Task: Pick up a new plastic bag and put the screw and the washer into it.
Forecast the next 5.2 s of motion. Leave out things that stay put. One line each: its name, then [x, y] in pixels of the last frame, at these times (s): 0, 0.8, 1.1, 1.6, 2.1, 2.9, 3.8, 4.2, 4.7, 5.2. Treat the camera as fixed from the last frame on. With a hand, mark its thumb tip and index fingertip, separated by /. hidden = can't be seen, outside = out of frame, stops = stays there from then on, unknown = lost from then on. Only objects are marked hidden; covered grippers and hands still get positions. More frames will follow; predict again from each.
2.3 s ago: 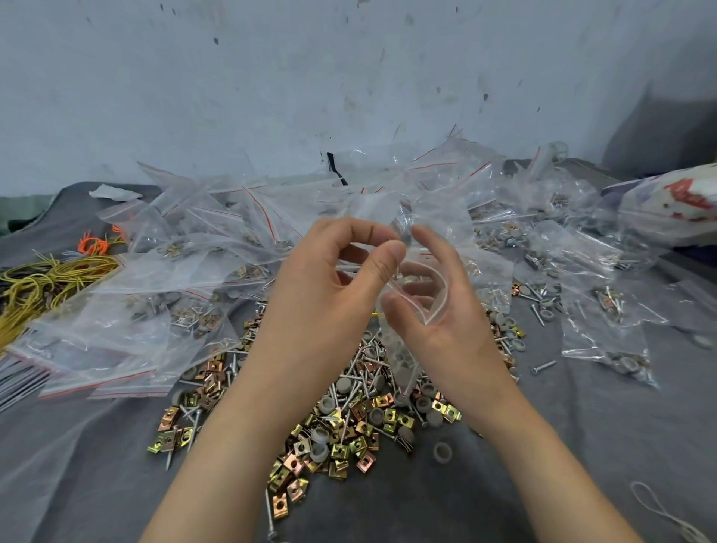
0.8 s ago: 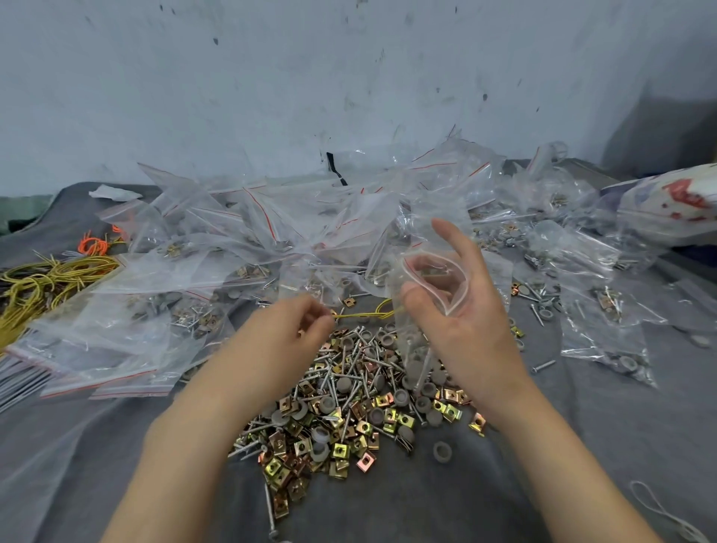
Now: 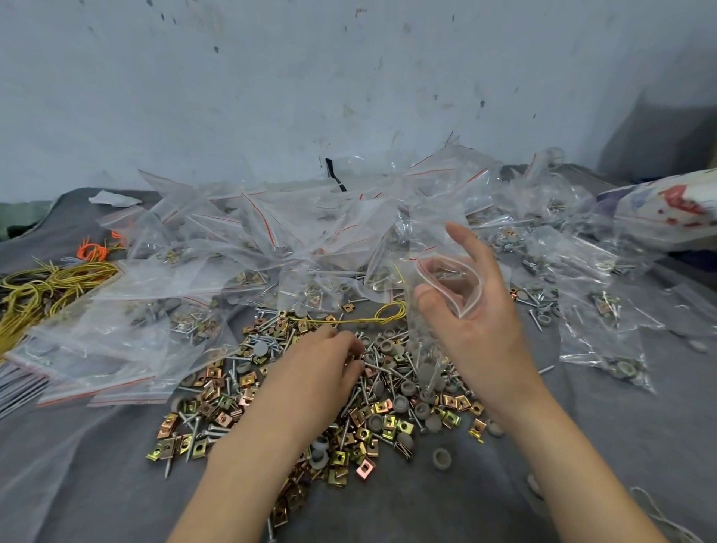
silver screw: hidden [354, 306] [344, 301] [385, 260] [424, 273] hidden hidden hidden hidden hidden
left hand: [365, 353]/[367, 339] [356, 307]/[355, 319] [342, 280]/[340, 293] [374, 240]/[387, 229] [418, 257]/[433, 244] [342, 303]/[355, 290] [360, 373]/[364, 370] [365, 374]/[363, 369] [355, 361]/[352, 367] [313, 285]/[322, 288]
right hand: [417, 289]/[445, 227] [427, 279]/[456, 224] [426, 282]/[454, 225] [421, 287]/[448, 229] [401, 299]/[428, 231] [416, 290]/[441, 227] [419, 284]/[448, 224] stops

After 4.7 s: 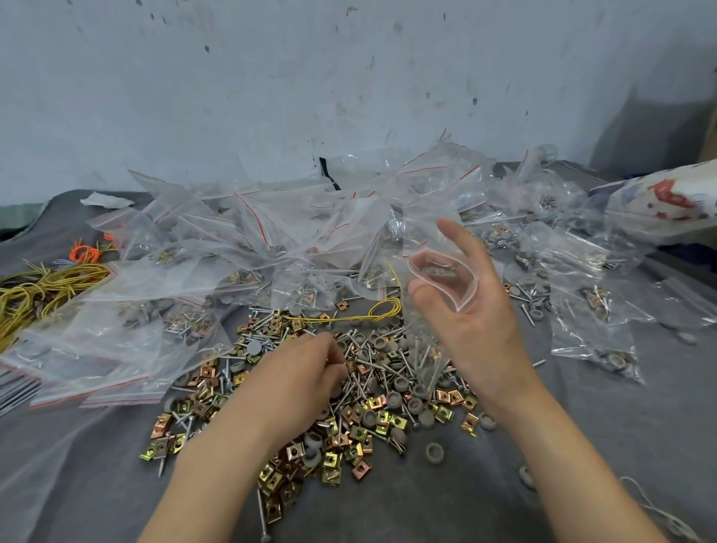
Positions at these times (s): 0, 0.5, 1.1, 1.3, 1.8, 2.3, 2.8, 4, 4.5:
small clear zip bag: [427, 313] [428, 312] [432, 311] [428, 314] [410, 323] [410, 323] [412, 320] [417, 320] [418, 319]
silver screw: hidden [312, 298] [321, 252] [345, 237] [392, 256] hidden hidden hidden hidden
left hand: [348, 358]/[345, 363] [304, 282]/[314, 285] [304, 231]/[311, 239] [326, 220]/[334, 212] [387, 229]/[400, 222] [389, 242]/[402, 235] [328, 271]/[334, 268] [331, 356]/[343, 356] [323, 338]/[339, 329]
right hand: [410, 283]/[435, 224] [411, 282]/[438, 220] [418, 278]/[441, 222] [413, 280]/[434, 223] [387, 298]/[404, 233] [388, 298]/[404, 232] [392, 298]/[408, 232] [398, 294]/[415, 231] [400, 292]/[415, 230]

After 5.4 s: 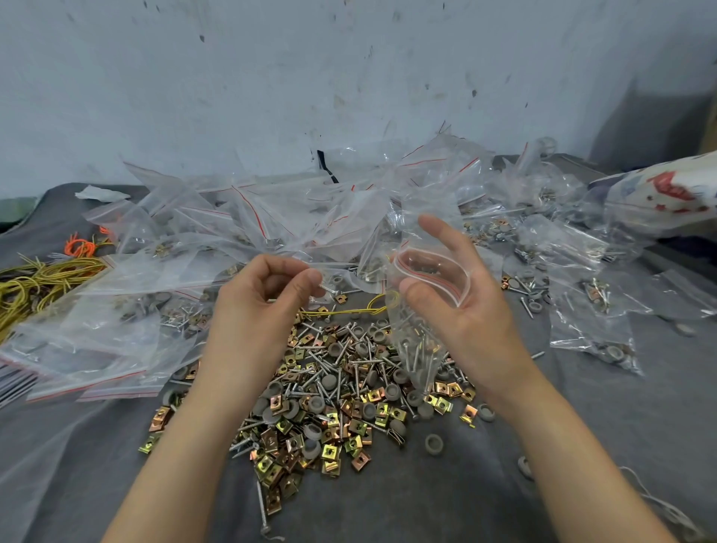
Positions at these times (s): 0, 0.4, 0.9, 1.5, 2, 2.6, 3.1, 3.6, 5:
small clear zip bag: [420, 312] [422, 312] [415, 314] [420, 315] [423, 313] [427, 310] [428, 310] stops
silver screw: [326, 289] [324, 276] [381, 233] hidden hidden hidden hidden hidden hidden
left hand: [317, 272]/[311, 273] [313, 264]/[314, 256] [365, 225]/[378, 212] [417, 269]/[434, 252] [333, 251]/[342, 236] [258, 333]/[260, 326] [262, 319]/[265, 307] [282, 325]/[284, 309] [270, 317]/[290, 299]
right hand: [402, 288]/[417, 223] [402, 287]/[417, 224] [386, 293]/[408, 224] [379, 297]/[403, 224] [394, 290]/[420, 220] [399, 285]/[426, 217] [399, 286]/[427, 217] [410, 278]/[437, 212] [408, 278]/[433, 213]

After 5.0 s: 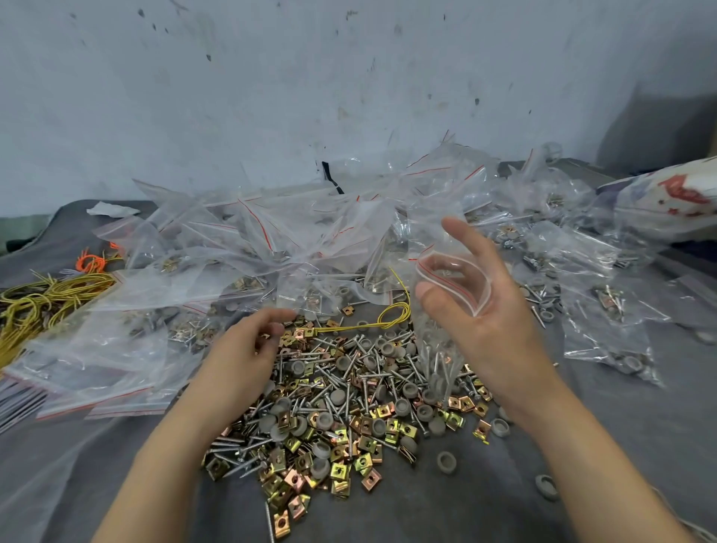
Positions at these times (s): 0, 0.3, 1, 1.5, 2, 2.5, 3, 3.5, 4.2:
small clear zip bag: [440, 318] [440, 317] [450, 313] [449, 314] [449, 316] [446, 317] [429, 322] [425, 323] [432, 321]
square brass clip washer: hidden hidden hidden hidden hidden hidden [342, 307] [378, 335] [432, 376]
left hand: [277, 331]/[297, 312] [279, 337]/[291, 323] [293, 338]/[299, 327] [313, 335]/[332, 321] [323, 360]/[346, 339] [290, 335]/[319, 312] [340, 319]/[348, 298] [400, 236]/[404, 201] [324, 258]/[324, 232]
right hand: [416, 290]/[440, 224] [415, 289]/[439, 223] [429, 284]/[457, 218] [428, 282]/[454, 217] [427, 281]/[454, 217] [422, 286]/[445, 222] [399, 302]/[423, 230] [397, 301]/[418, 227] [403, 295]/[427, 227]

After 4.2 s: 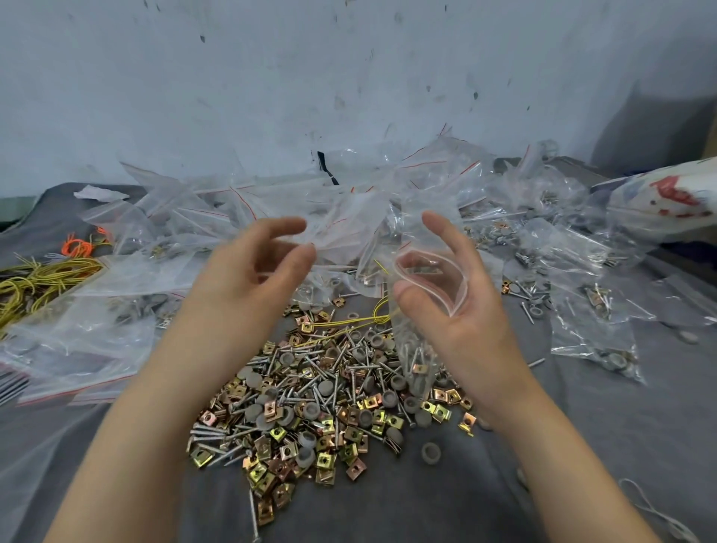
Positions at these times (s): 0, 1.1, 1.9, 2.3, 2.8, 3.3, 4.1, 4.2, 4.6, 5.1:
square brass clip washer: hidden hidden hidden hidden hidden [316, 250] [404, 243] [412, 253] hidden hidden
left hand: [314, 247]/[315, 221] [269, 342]/[274, 329] [261, 343]/[256, 331] [253, 325]/[252, 309] [267, 322]/[263, 324] [310, 246]/[325, 245] [400, 238]/[421, 220] [403, 248]/[427, 230] [394, 236]/[414, 218] [307, 307]/[312, 302]

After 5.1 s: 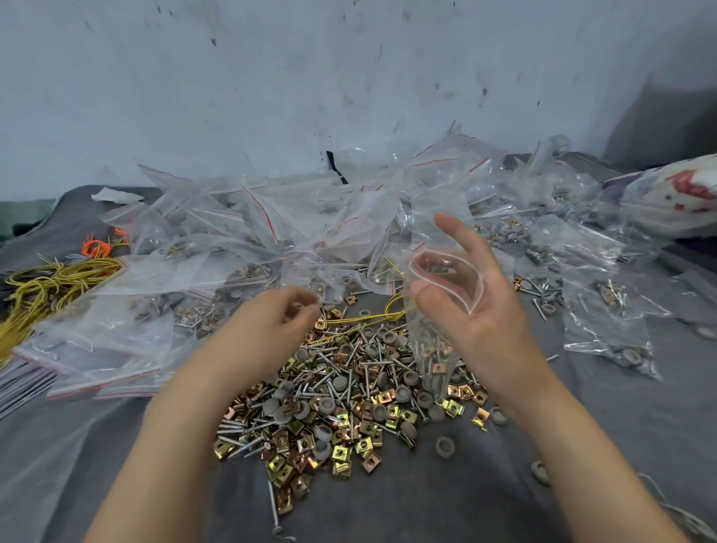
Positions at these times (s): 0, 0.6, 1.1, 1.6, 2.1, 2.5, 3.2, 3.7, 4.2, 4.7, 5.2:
small clear zip bag: [436, 316] [434, 316] [436, 315] [438, 315] [447, 301] [452, 296] [450, 299] [433, 301] [424, 303] [431, 303] [443, 296]
left hand: [321, 304]/[326, 299] [294, 326]/[303, 325] [281, 344]/[283, 340] [271, 321]/[272, 322] [299, 313]/[310, 293] [320, 315]/[331, 298] [310, 326]/[319, 320] [291, 331]/[310, 309] [283, 326]/[295, 309] [296, 332]/[336, 306] [304, 322]/[322, 324]
right hand: [411, 286]/[433, 219] [411, 287]/[432, 220] [413, 286]/[432, 222] [415, 287]/[434, 223] [425, 269]/[447, 206] [429, 263]/[451, 199] [428, 266]/[449, 205] [411, 269]/[432, 205] [400, 271]/[420, 209] [408, 273]/[427, 207] [422, 263]/[444, 197]

